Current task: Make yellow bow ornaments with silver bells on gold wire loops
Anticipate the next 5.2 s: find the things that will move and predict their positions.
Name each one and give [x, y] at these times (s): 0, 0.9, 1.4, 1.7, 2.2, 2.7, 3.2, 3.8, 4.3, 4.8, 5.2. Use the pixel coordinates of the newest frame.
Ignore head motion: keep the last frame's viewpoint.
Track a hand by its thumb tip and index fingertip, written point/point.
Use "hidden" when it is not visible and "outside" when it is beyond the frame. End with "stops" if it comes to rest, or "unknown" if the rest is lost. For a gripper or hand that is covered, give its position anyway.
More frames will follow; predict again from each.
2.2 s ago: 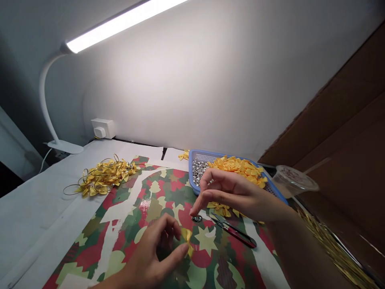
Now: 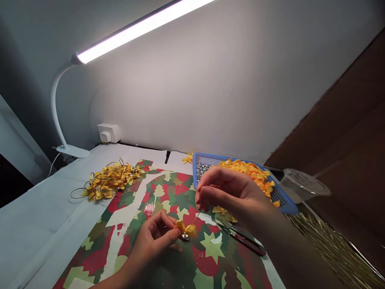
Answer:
yellow ribbon bow: [185, 229] [191, 231] [189, 228] [195, 230] [198, 229] [196, 229] [198, 231] [199, 231] [198, 230] [199, 234] [199, 242]
small silver bell: [185, 238] [192, 239] [195, 246] [202, 253] [203, 254] [203, 254] [202, 255] [200, 255] [200, 260] [201, 259] [200, 262]
left hand: [186, 226]/[170, 233] [192, 233]/[182, 239] [194, 233]/[185, 233] [197, 241]/[197, 243] [197, 239]/[197, 244] [196, 241]/[196, 246] [189, 244]/[196, 252] [190, 243]/[198, 252] [188, 238]/[198, 246] [190, 243]/[197, 253] [191, 244]/[200, 257]
right hand: [199, 190]/[201, 194] [203, 188]/[205, 188] [207, 239]/[200, 238] [208, 244]/[205, 248] [207, 248]/[206, 259] [207, 250]/[205, 259] [204, 249]/[204, 261] [201, 250]/[202, 256] [201, 251]/[201, 260] [207, 243]/[208, 245] [204, 239]/[203, 246]

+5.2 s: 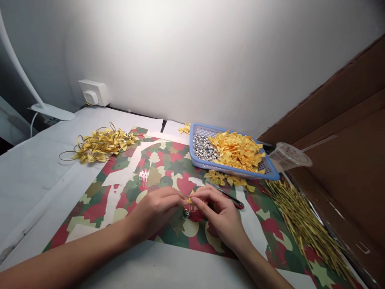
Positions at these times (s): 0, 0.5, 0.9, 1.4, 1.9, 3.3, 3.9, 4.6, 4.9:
yellow ribbon bow: [190, 197] [185, 199] [185, 198] [184, 196] [187, 210] [188, 215] [190, 208] stops
small silver bell: [187, 214] [183, 217] [183, 213] [181, 200] [188, 211] [181, 215] [181, 208] [181, 209] hidden
thin sewing needle: hidden hidden [201, 186] [201, 178] [205, 165] hidden [214, 211] [214, 211] hidden
gold wire strand: hidden hidden hidden hidden hidden hidden hidden [327, 194] [194, 187]
left hand: [180, 200]/[187, 210] [181, 200]/[185, 207] [178, 200]/[181, 208] [174, 196]/[182, 198] [178, 205]/[186, 210] [172, 207]/[182, 217] [172, 192]/[177, 205] [172, 194]/[178, 209] [178, 212]/[185, 227]
right hand: [193, 197]/[190, 202] [189, 192]/[190, 197] [208, 181]/[208, 180] [218, 163]/[217, 161] [216, 159]/[217, 160] [210, 208]/[210, 211] [269, 195]/[266, 190] [345, 208]/[333, 201] [223, 210]/[220, 204]

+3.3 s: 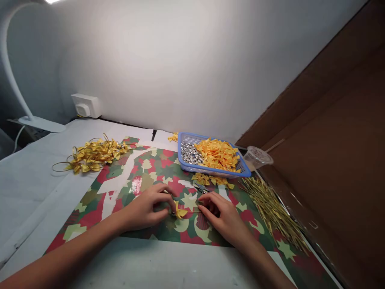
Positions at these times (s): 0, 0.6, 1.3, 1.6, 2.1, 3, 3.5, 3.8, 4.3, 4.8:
yellow ribbon bow: [180, 212] [181, 206] [182, 205] [182, 206] [179, 202] stops
gold wire strand: hidden hidden [278, 184] [183, 185] [173, 182] [192, 232] [193, 234] [191, 230] [189, 243] [190, 205]
left hand: [166, 208]/[175, 216] [165, 194]/[170, 205] [165, 196]/[171, 208] [172, 210]/[177, 222] [180, 192]/[177, 199] [184, 222]/[191, 218] [186, 227]/[189, 230] [175, 216]/[186, 227] [187, 229]/[187, 238] [184, 202]/[184, 217]
right hand: [198, 206]/[199, 208] [247, 193]/[246, 189] [287, 191]/[283, 189] [205, 200]/[203, 197] [185, 202]/[181, 204] [185, 201]/[184, 206] [185, 200]/[185, 203] [185, 197]/[186, 201] [184, 199]/[188, 196] [189, 197]/[195, 197]

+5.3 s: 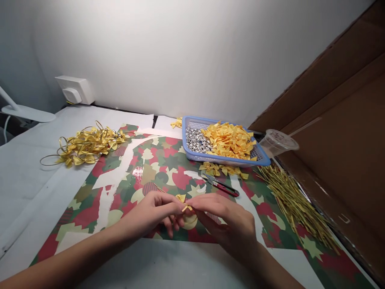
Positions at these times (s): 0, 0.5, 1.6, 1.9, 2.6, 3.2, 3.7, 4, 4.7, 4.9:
gold wire strand: [187, 208] [185, 207] [188, 208] [187, 209] [187, 219] stops
left hand: [185, 210]/[185, 222] [187, 206]/[187, 217] [188, 204]/[187, 219] [189, 204]/[185, 218] [177, 203]/[184, 207] [179, 206]/[185, 204] [178, 205]/[181, 207] [178, 204]/[179, 206] [179, 204]/[180, 212] [178, 204]/[179, 213]

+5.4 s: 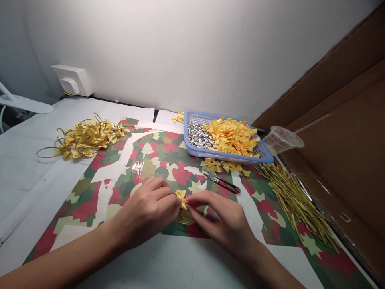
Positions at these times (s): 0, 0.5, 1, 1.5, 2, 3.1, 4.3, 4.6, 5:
yellow ribbon bow: [182, 199] [182, 199] [182, 199] [179, 192] [183, 193] [180, 187] [185, 195] [184, 200] [182, 201]
gold wire strand: [186, 215] [186, 215] [202, 200] [195, 202] [195, 210] [202, 195] [199, 208] [193, 223] [209, 217]
left hand: [178, 199]/[181, 209] [176, 199]/[179, 209] [173, 189]/[174, 190] [180, 195]/[177, 203] [184, 197]/[182, 197] [182, 189]/[178, 189] [186, 200]/[185, 199] [185, 206]/[183, 206] [181, 204]/[182, 202]
right hand: [192, 206]/[185, 208] [192, 204]/[187, 210] [198, 191]/[205, 193] [192, 194]/[198, 197] [192, 198]/[202, 201] [200, 187]/[210, 188] [195, 196]/[211, 202] [189, 214]/[205, 207] [200, 203]/[217, 198]

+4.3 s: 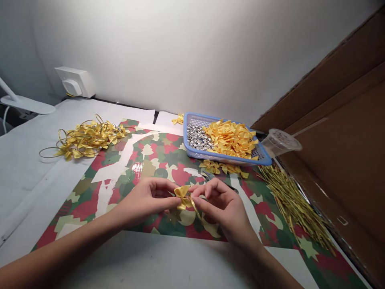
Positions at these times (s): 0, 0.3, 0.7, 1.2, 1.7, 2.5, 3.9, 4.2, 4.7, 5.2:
yellow ribbon bow: [183, 196] [182, 200] [181, 202] [177, 195] [175, 188] [179, 200] [187, 208] [187, 209] [185, 217] [184, 201]
small silver bell: hidden hidden hidden hidden hidden [174, 196] [184, 213] [184, 214] [181, 207] [179, 200]
gold wire strand: [196, 209] [191, 223] [206, 217] [187, 242] [187, 241] [187, 243] [186, 247] [185, 246] [185, 250] [186, 243]
left hand: [184, 201]/[183, 200] [183, 206]/[181, 207] [179, 205]/[180, 202] [178, 200]/[177, 197] [175, 188]/[173, 183] [176, 204]/[180, 194] [186, 208]/[190, 197] [187, 210]/[186, 202] [185, 210]/[188, 201] [181, 192]/[182, 193]
right hand: [193, 197]/[209, 203] [187, 215]/[203, 208] [198, 203]/[215, 199] [193, 194]/[211, 194] [181, 207]/[185, 211] [185, 203]/[185, 209] [194, 202]/[194, 211] [194, 206]/[195, 215] [191, 211]/[192, 221] [188, 196]/[188, 206]

